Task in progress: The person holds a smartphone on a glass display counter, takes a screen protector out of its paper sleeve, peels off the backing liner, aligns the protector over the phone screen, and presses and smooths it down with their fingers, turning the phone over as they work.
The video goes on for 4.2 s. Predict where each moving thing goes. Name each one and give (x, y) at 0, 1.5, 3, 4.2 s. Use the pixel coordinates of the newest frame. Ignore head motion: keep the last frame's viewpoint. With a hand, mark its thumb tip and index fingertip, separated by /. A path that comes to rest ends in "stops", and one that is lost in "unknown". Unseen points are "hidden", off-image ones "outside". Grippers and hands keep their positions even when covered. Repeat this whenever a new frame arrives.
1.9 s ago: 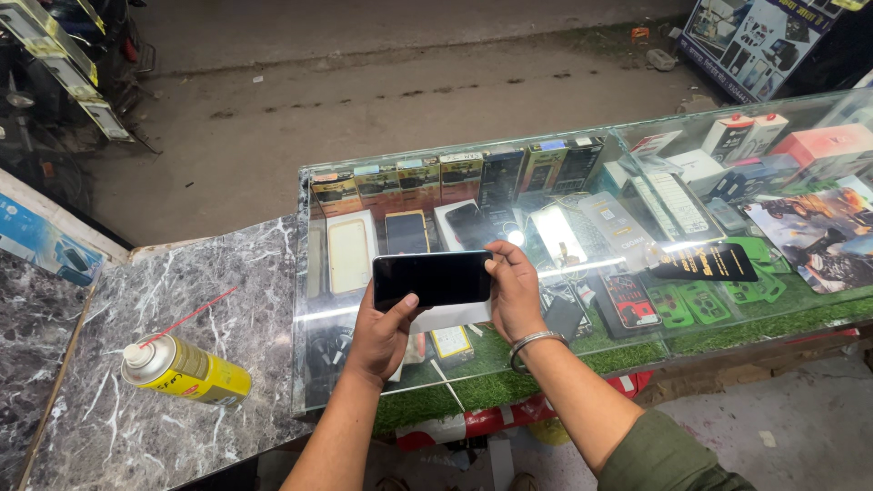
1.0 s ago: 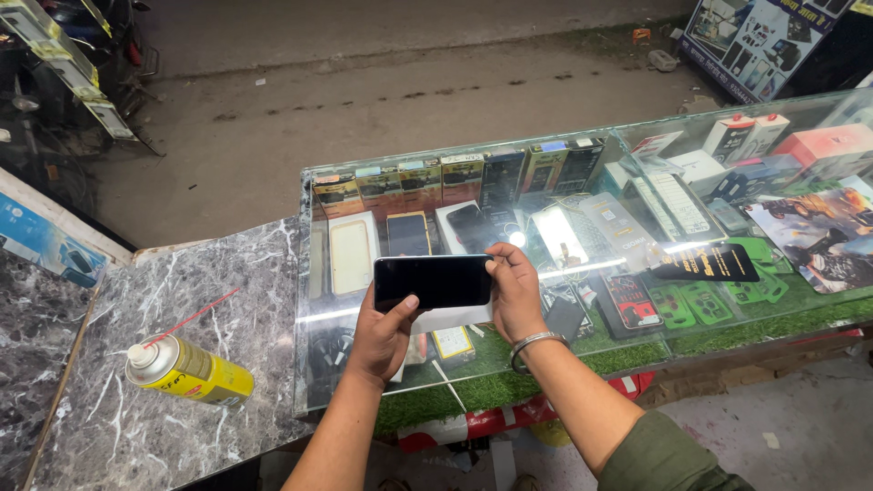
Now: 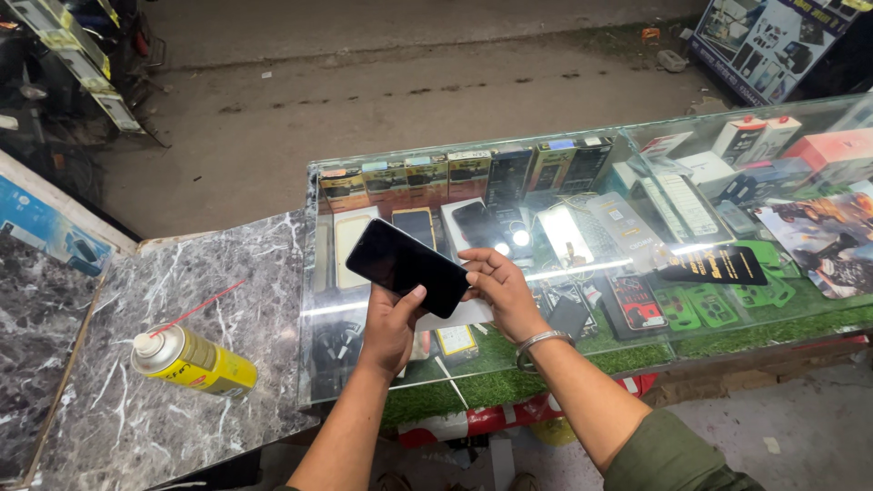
black smartphone: (409, 267) (440, 267) (445, 274) (463, 287)
left hand: (423, 287)/(410, 254) (442, 293)/(436, 260) (444, 296)/(441, 262) (460, 309)/(456, 269)
right hand: (471, 276)/(463, 260) (475, 281)/(464, 271) (502, 254)/(493, 258) (487, 266)/(485, 266)

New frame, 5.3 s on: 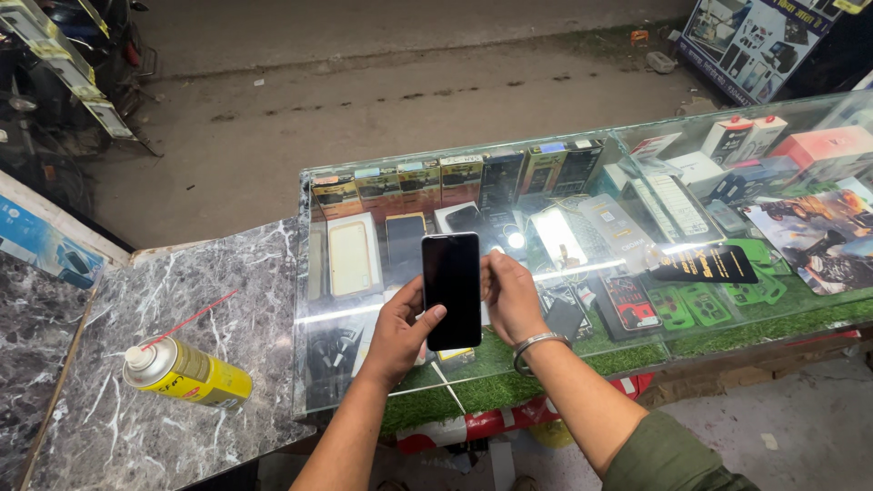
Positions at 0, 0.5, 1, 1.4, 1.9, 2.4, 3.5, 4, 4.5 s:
black smartphone: (452, 291) (448, 295) (434, 271) (436, 270) (433, 275) (435, 274) (441, 272) (459, 271) (466, 273)
left hand: (444, 309)/(440, 272) (437, 304)/(438, 271) (393, 284)/(393, 254) (382, 288)/(390, 251) (382, 282)/(391, 263) (375, 287)/(391, 262) (383, 279)/(404, 262) (458, 311)/(432, 258) (471, 308)/(427, 253)
right hand: (489, 256)/(476, 259) (472, 276)/(478, 234) (460, 285)/(479, 245) (459, 284)/(471, 249) (456, 289)/(467, 257) (458, 289)/(468, 256) (468, 276)/(485, 237) (479, 274)/(466, 243) (497, 257)/(453, 254)

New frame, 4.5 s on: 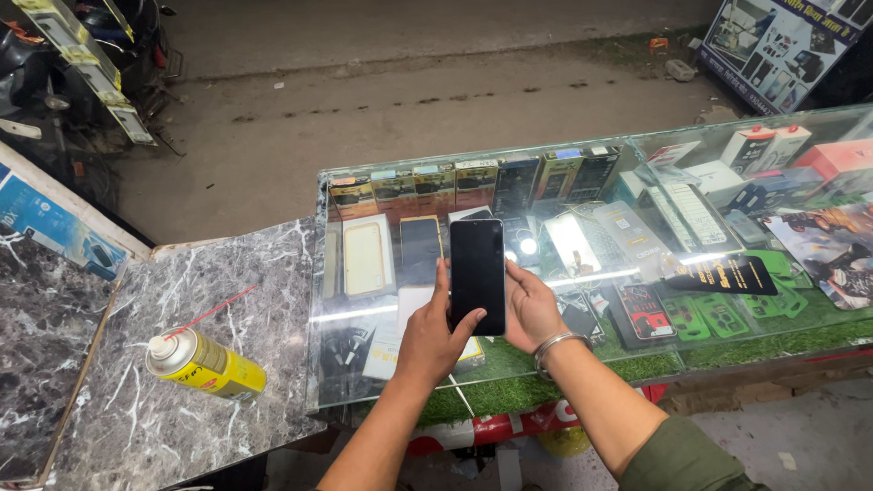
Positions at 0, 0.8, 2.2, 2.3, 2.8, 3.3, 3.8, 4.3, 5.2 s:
black smartphone: (477, 276) (503, 269) (449, 282) (457, 286) (468, 294) (480, 299) (484, 305) (429, 286) (448, 307)
left hand: (482, 310)/(440, 255) (512, 337)/(476, 271) (446, 290)/(441, 276) (455, 296)/(449, 279) (462, 299)/(465, 282) (470, 306)/(471, 283) (466, 306)/(460, 274) (431, 285)/(421, 261) (442, 292)/(444, 271)
right hand: (509, 260)/(466, 256) (511, 259)/(494, 248) (478, 266)/(473, 287) (479, 245)/(480, 280) (491, 231)/(469, 221) (476, 232)/(505, 250) (489, 238)/(472, 251) (485, 287)/(481, 298) (462, 267)/(470, 289)

